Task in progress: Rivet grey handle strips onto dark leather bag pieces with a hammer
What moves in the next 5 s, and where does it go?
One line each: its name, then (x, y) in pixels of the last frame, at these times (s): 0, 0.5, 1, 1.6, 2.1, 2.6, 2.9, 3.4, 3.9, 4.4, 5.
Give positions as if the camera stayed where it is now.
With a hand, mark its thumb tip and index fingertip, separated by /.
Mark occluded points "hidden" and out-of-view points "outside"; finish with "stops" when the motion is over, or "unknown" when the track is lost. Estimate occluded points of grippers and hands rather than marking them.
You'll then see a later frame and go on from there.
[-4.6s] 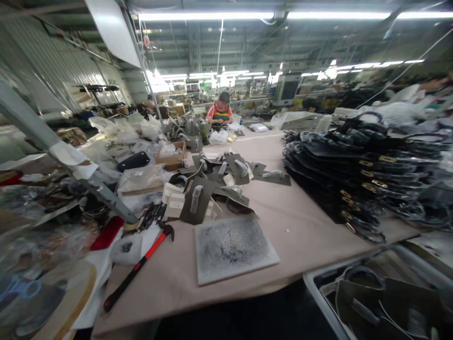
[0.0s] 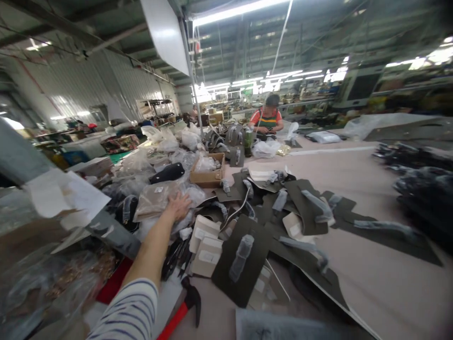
red and black claw hammer: (172, 324) (172, 324) (172, 324) outside outside outside outside stops
small metal rivet punch: hidden hidden hidden hidden hidden hidden hidden hidden hidden (201, 280) outside
dark leather piece with grey handle: (242, 259) (242, 259) (242, 259) (242, 259) (242, 259) (242, 259) (242, 259) (268, 273) (272, 270) stops
beige-backed leather piece: (206, 246) (206, 246) (206, 246) (206, 246) (206, 246) (206, 246) (206, 246) (240, 239) (232, 243) stops
left hand: (190, 209)/(194, 204) (191, 207)/(188, 196) (190, 251)/(188, 251) outside outside outside/(230, 325) (193, 337)/(189, 310) (197, 331)/(192, 308) (196, 329)/(191, 307) (193, 325)/(190, 307) outside

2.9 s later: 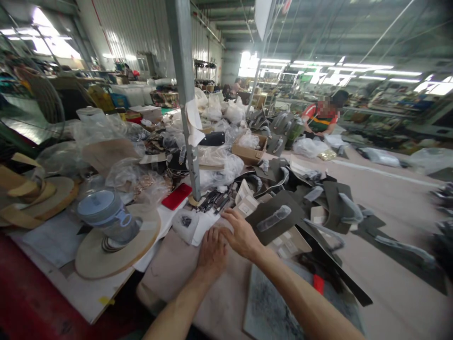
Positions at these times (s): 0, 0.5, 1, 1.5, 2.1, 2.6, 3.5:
small metal rivet punch: hidden hidden hidden (249, 211) (291, 298) outside (283, 332)
dark leather piece with grey handle: (275, 218) (292, 231) stops
beige-backed leather piece: (246, 199) (275, 202) (268, 203) stops
left hand: (223, 245)/(221, 232) (225, 244)/(222, 232) (225, 243)/(222, 232) (224, 240)/(221, 231) (292, 301)/(299, 296) outside/(303, 339) (197, 236)/(189, 212)
right hand: (223, 229)/(220, 217) (242, 201)/(241, 197) unknown

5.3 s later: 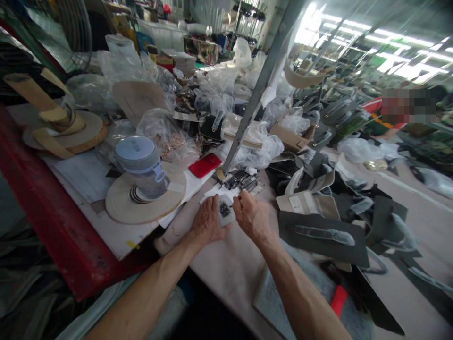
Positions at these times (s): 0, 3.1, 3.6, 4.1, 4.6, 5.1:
red and black claw hammer: (337, 305) (319, 305) (318, 294) stops
small metal rivet punch: (234, 203) (291, 268) hidden hidden hidden (307, 272)
dark leather piece with grey handle: (428, 283) (428, 283) (428, 283) (427, 271) (444, 296) outside
left hand: (228, 223)/(219, 195) (298, 280)/(292, 259) (302, 281)/(308, 277) unknown
right hand: (235, 201)/(237, 207) outside/(387, 322) (452, 328)/outside outside outside outside

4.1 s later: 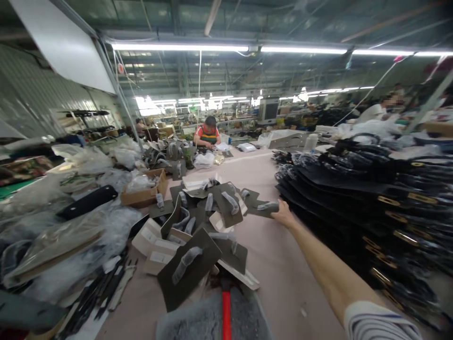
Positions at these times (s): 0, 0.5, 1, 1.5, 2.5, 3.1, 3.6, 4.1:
red and black claw hammer: (226, 321) (226, 321) (226, 321) (226, 321) (226, 321) outside (250, 333) (242, 338)
small metal rivet punch: hidden hidden outside outside (164, 329) (169, 331) (176, 336) outside
dark leather piece with grey handle: (265, 208) (272, 220) outside outside outside outside stops
right hand: (273, 213)/(279, 201) (269, 219)/(275, 220) outside outside outside outside outside outside

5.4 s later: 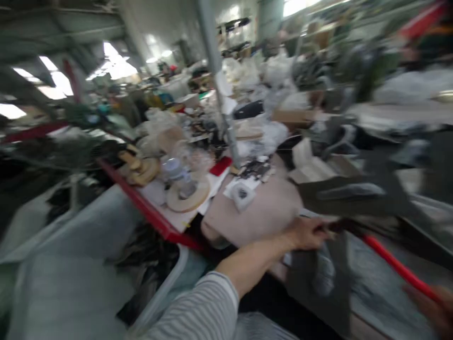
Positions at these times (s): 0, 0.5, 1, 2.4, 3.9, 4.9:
red and black claw hammer: (414, 280) (417, 288) (420, 294) (420, 294) (420, 294) hidden
small metal rivet punch: (327, 228) (325, 223) (323, 217) (280, 211) (315, 213) (322, 223)
dark leather piece with grey handle: (322, 274) (322, 274) (312, 259) hidden (313, 257) (316, 262)

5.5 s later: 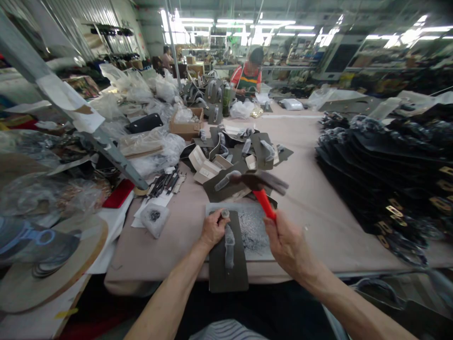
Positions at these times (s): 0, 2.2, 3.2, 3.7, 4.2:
red and black claw hammer: (273, 219) (274, 230) stops
small metal rivet punch: (225, 214) (218, 211) (222, 211) (195, 205) (209, 205)
dark leather piece with grey handle: hidden (257, 177) (265, 171) (224, 240) (222, 244)
left hand: (227, 220)/(227, 216) (214, 210)/(214, 206) (220, 214)/(221, 208) (202, 205)/(198, 203) (215, 207)/(214, 205)
right hand: (263, 224)/(266, 232) (256, 180)/(256, 176) (273, 161)/(274, 158) (227, 244)/(225, 234) (218, 246)/(219, 242)

